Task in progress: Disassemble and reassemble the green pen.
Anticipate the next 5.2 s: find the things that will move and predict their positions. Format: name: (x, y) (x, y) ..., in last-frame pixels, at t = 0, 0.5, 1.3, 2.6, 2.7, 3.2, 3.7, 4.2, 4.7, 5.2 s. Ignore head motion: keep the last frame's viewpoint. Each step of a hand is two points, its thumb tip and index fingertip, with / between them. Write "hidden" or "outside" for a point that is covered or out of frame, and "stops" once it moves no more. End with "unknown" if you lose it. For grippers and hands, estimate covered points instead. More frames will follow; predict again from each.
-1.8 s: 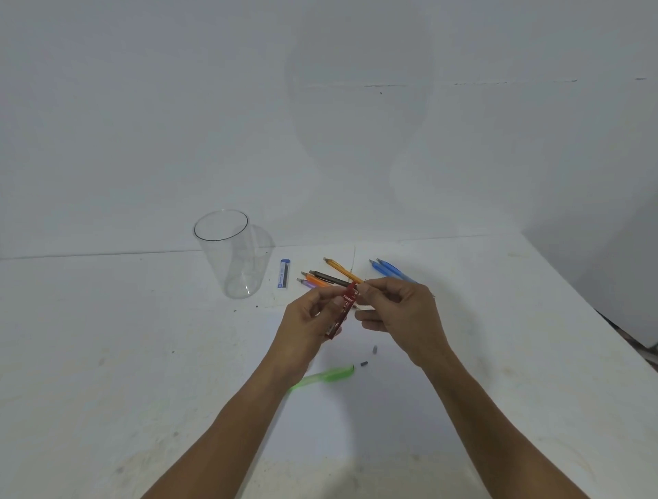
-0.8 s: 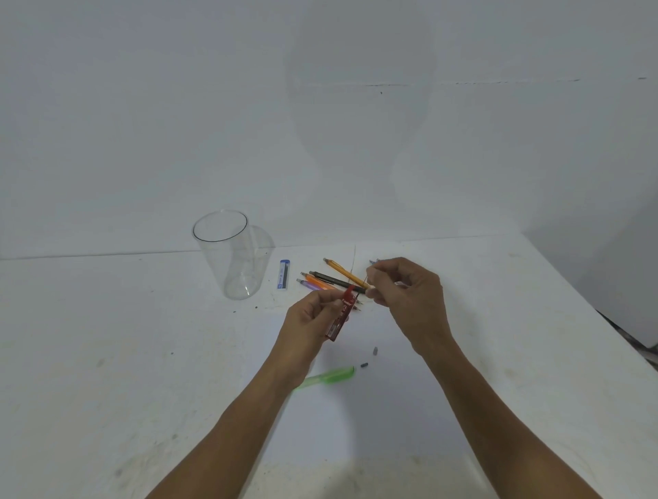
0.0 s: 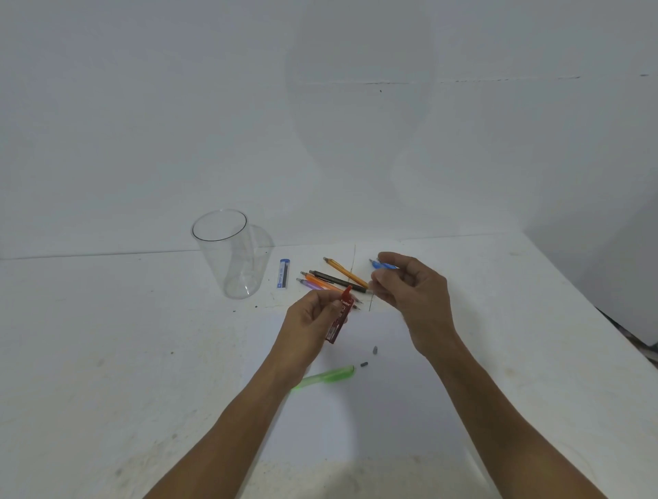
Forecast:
green mechanical pen: (321, 378) (321, 378) (321, 378) (321, 378) (321, 378) (335, 382) (342, 358) (351, 325) (353, 322) (353, 319)
red lead refill case: (339, 317) (341, 297) (337, 310) hidden hidden (325, 333) stops
thin pencil lead: (371, 298) (359, 311) (361, 317) (369, 308) (371, 310) (374, 330) hidden hidden hidden hidden
left hand: (335, 300)/(346, 294) (346, 298)/(351, 281) (339, 308)/(338, 295) (354, 323)/(354, 320) (355, 328)/(355, 323) (354, 370)/(350, 344) (354, 326)/(351, 314) (355, 316)/(359, 305) stops
right hand: (380, 272)/(378, 258) (371, 284)/(365, 285) (372, 288)/(366, 289) (358, 319)/(353, 318) (359, 322)/(354, 320) (367, 334)/(364, 327) (375, 306)/(373, 301) (372, 303)/(370, 296) (373, 302)/(371, 294) (367, 302)/(364, 297)

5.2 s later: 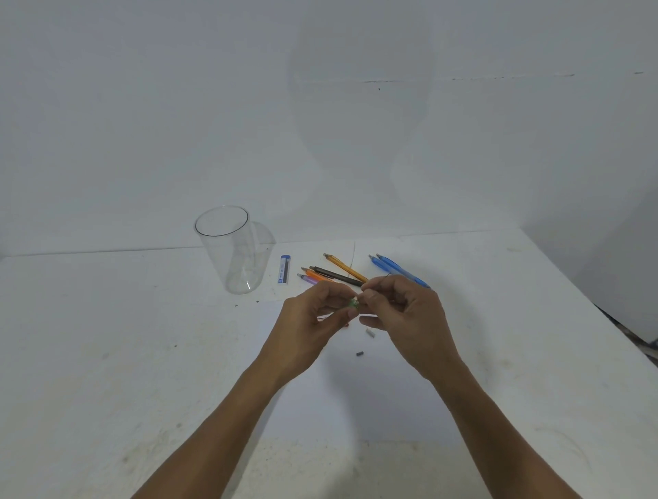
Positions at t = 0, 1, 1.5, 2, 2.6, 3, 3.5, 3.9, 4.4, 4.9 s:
green mechanical pen: (352, 303) (336, 341) (348, 327) (335, 340) (336, 340) (330, 347) (323, 363) (342, 343) (342, 340) (351, 330)
small dark eraser plug: (360, 354) (360, 354) (360, 354) (360, 354) (360, 354) (360, 354) (360, 354) (360, 354) (361, 336) (362, 319)
left hand: (355, 309)/(355, 297) (359, 308)/(355, 295) (358, 307)/(355, 292) (359, 308)/(355, 292) (357, 308)/(352, 293) (358, 310)/(353, 294) (361, 329)/(347, 312) (345, 345)/(340, 337) (345, 343)/(338, 331) (353, 334)/(351, 321)
right hand: (367, 294)/(363, 290) (369, 291)/(366, 290) (368, 294)/(366, 292) (363, 298)/(361, 293) (365, 299)/(360, 290) (363, 301)/(358, 297) (357, 318)/(354, 316) (363, 335)/(359, 328) (360, 340)/(358, 337) (371, 313)/(364, 313)

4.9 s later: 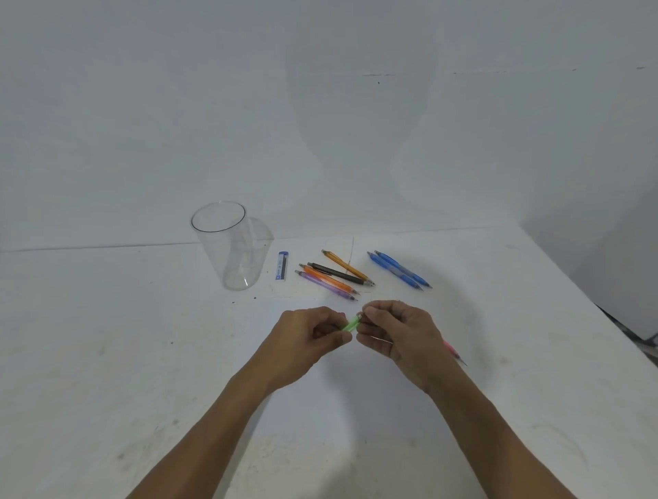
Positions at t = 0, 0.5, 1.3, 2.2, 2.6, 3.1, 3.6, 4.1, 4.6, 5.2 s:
green mechanical pen: (349, 327) (349, 324) (342, 329) (349, 318) (350, 318) (354, 316) (364, 310) (396, 299) stops
left hand: (351, 331)/(349, 318) (349, 328)/(349, 318) (343, 330)/(338, 321) (350, 320)/(349, 311) (351, 320)/(349, 310) (350, 319)/(352, 311) (347, 307)/(355, 313) (344, 310)/(366, 330) (337, 308)/(361, 328) (339, 306)/(361, 326)
right hand: (369, 310)/(361, 310) (367, 310)/(361, 308) (367, 322)/(368, 310) (373, 299)/(364, 298) (373, 302)/(365, 300) (367, 306)/(360, 304) (392, 278)/(377, 281) (430, 263)/(411, 272) (432, 268)/(419, 281) (435, 273)/(424, 283)

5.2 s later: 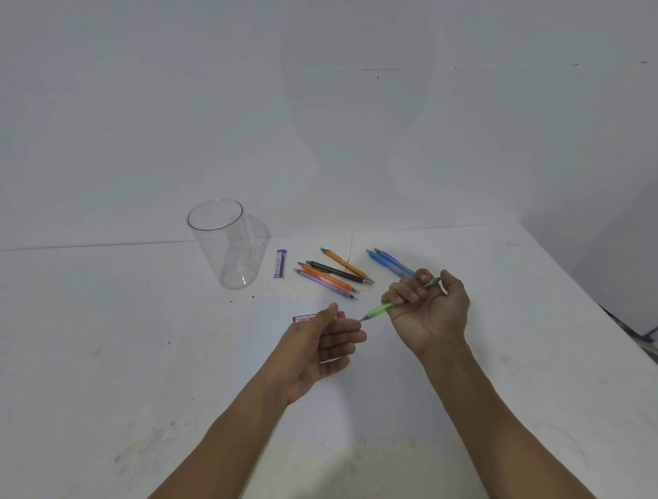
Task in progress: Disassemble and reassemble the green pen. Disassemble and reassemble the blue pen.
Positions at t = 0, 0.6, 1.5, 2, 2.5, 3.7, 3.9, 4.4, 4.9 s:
green mechanical pen: (400, 299) (401, 299) (400, 292) (408, 323) (407, 322) (432, 348) stops
blue mechanical pen: (389, 264) (389, 264) (389, 264) (389, 264) (389, 264) (387, 245) (403, 261) (394, 307) (361, 335)
left hand: (338, 306)/(361, 325) (339, 304)/(363, 325) (388, 327)/(394, 334) (396, 345)/(388, 323) (396, 337)/(389, 315) (363, 289)/(360, 270) (365, 285)/(363, 272) (361, 320)/(371, 323) (356, 297)/(361, 293)
right hand: (435, 271)/(424, 282) (438, 271)/(424, 281) (395, 284)/(387, 276) (406, 330)/(411, 313) (405, 323)/(413, 316) (395, 250)/(393, 252) (401, 219)/(388, 263) (419, 256)/(395, 293) (353, 294)/(338, 317)

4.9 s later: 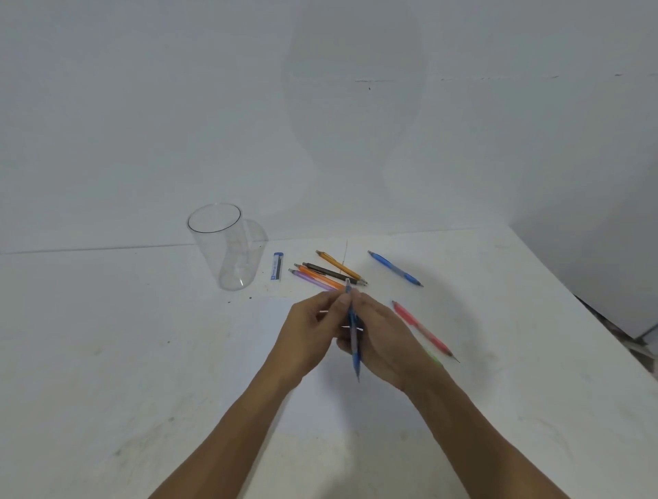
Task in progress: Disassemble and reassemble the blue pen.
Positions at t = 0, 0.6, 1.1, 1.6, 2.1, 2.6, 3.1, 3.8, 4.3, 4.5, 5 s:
blue mechanical pen: (354, 331) (332, 321) (319, 331) (315, 338) (318, 338) (317, 338) (323, 350) (306, 338) stops
red lead refill case: (316, 317) (316, 317) (316, 317) (316, 317) (316, 317) (316, 317) (316, 317) (328, 316) (328, 304) (333, 296) (334, 297)
small dark eraser plug: hidden hidden hidden (337, 331) (343, 332) (350, 341) (356, 349) stops
small silver pen cap: (347, 282) hidden hidden hidden hidden hidden hidden (361, 338) stops
left hand: (349, 294)/(354, 292) (338, 324)/(345, 308) (337, 328)/(340, 312) (331, 337)/(329, 321) (338, 339)/(338, 323) (338, 339)/(339, 324) (338, 350)/(340, 330) (327, 308)/(327, 291) (332, 308)/(328, 297) (331, 297)/(335, 286) (330, 294)/(336, 286)
right hand: (347, 292)/(332, 314) (342, 318)/(339, 314) (352, 316)/(347, 313) (357, 338)/(355, 332) (349, 331)/(347, 319) (354, 327)/(349, 323) (355, 344)/(353, 336) (355, 321)/(352, 314) (346, 310)/(343, 295) (342, 304)/(338, 278) (346, 302)/(338, 287)

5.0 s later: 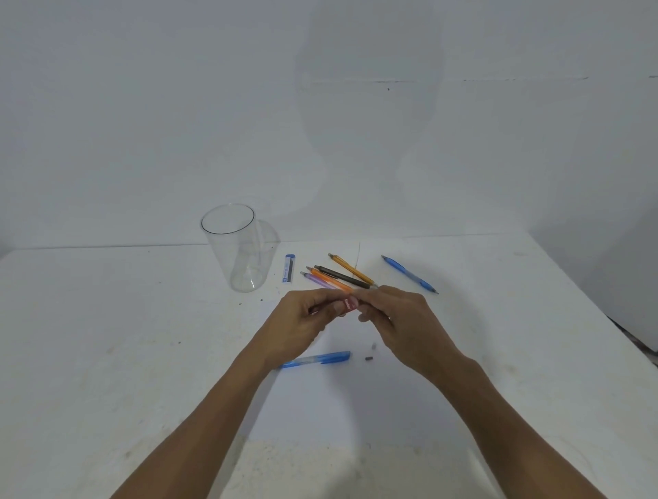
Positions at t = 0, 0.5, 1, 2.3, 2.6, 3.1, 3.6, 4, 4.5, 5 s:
red lead refill case: (347, 303) (351, 299) (358, 302) hidden hidden hidden (338, 296) (349, 299) (362, 303) (353, 301)
left hand: (344, 300)/(349, 292) (342, 296)/(352, 286) (353, 297)/(364, 286) (343, 320)/(360, 303) (331, 311)/(361, 301) (338, 307)/(362, 295) (336, 285)/(345, 280) (326, 308)/(355, 296) (337, 308)/(355, 294) (343, 305)/(351, 294)
right hand: (360, 309)/(352, 293) (365, 301)/(355, 301) (358, 310)/(348, 310) (384, 303)/(351, 310) (382, 303)/(351, 308) (380, 299)/(352, 305) (380, 297)/(348, 305) (377, 298)/(348, 305) (373, 300)/(351, 304) (369, 290)/(361, 298)

